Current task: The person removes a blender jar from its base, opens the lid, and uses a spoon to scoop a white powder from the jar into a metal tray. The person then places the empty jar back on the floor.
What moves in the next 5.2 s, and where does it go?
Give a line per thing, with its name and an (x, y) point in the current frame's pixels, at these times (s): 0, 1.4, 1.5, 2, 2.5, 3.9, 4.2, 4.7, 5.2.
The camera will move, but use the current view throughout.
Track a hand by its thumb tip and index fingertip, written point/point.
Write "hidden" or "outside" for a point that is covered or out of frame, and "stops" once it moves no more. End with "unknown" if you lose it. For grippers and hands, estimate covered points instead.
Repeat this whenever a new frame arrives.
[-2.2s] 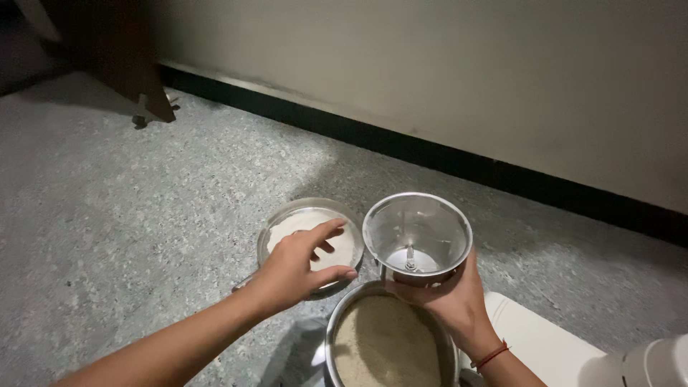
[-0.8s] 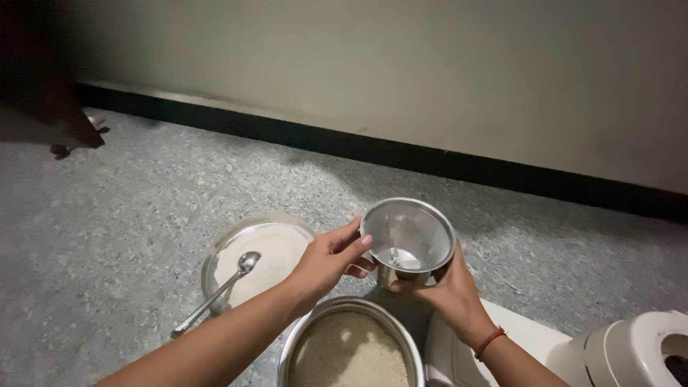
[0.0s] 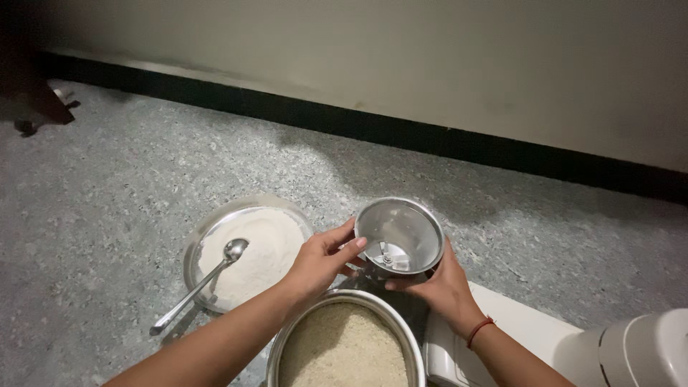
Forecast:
white blender base: (570, 349) (570, 349) (570, 349) (570, 349) (589, 357) (589, 336) (583, 326) (596, 320) (606, 323)
left hand: (363, 240)/(359, 219) (388, 293)/(360, 228) (399, 326)/(383, 266) (473, 383)/(473, 314) (495, 373)/(478, 287) (487, 350)/(469, 297) (490, 348)/(465, 301) (480, 338)/(465, 305) (481, 333)/(467, 308)
right hand: (386, 290)/(420, 230) (433, 300)/(479, 237) (442, 305)/(489, 243) (541, 339)/(590, 267) outside outside outside outside outside

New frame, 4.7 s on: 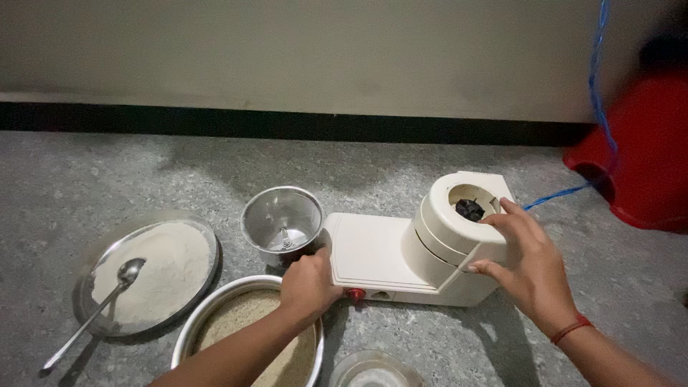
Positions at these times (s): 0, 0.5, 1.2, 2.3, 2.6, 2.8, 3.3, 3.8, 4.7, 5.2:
steel blender jar: (283, 224) (283, 224) (283, 224) (293, 230) (289, 229) (284, 223) (303, 220) (357, 253) (426, 298) (429, 301)
left hand: (338, 290)/(325, 266) (336, 286)/(323, 268) (314, 275)/(321, 247) (242, 226)/(249, 218) (235, 227)/(244, 218) (226, 220)/(235, 210) (237, 217)/(250, 203) (300, 253)/(303, 235) (397, 308)/(401, 290) (405, 305)/(415, 298)
right hand: (467, 270)/(483, 224) (463, 271)/(481, 221) (387, 249)/(404, 198) (323, 230)/(322, 213) (319, 229)/(320, 213) (315, 225)/(314, 209) (340, 224)/(336, 207) (412, 274)/(404, 253) (493, 317)/(486, 306) (494, 320)/(487, 309)

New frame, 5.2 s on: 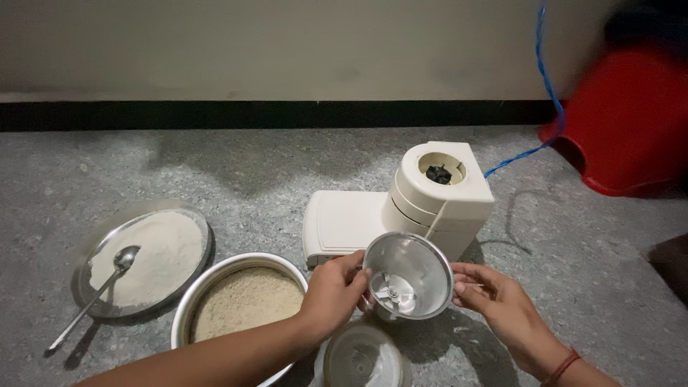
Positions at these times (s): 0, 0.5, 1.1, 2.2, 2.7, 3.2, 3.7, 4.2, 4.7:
steel blender jar: (406, 277) (406, 281) (399, 282) (395, 265) stops
long steel spoon: (97, 296) (97, 296) (97, 296) (97, 296) (97, 296) (69, 317) (66, 309) (45, 305) (39, 302)
left hand: (367, 271)/(378, 265) (366, 277)/(370, 262) (332, 258)/(329, 238) (125, 249)/(125, 235) (27, 294)/(25, 283) (28, 357)/(9, 332) (12, 343)/(29, 310) outside/(7, 312) outside
right hand: (453, 281)/(450, 273) (449, 275)/(449, 270) (412, 256)/(412, 239) (237, 242)/(238, 227) (176, 249)/(183, 240) (172, 251)/(181, 245) (176, 258)/(184, 249) (185, 257)/(192, 252) (191, 257)/(200, 250)

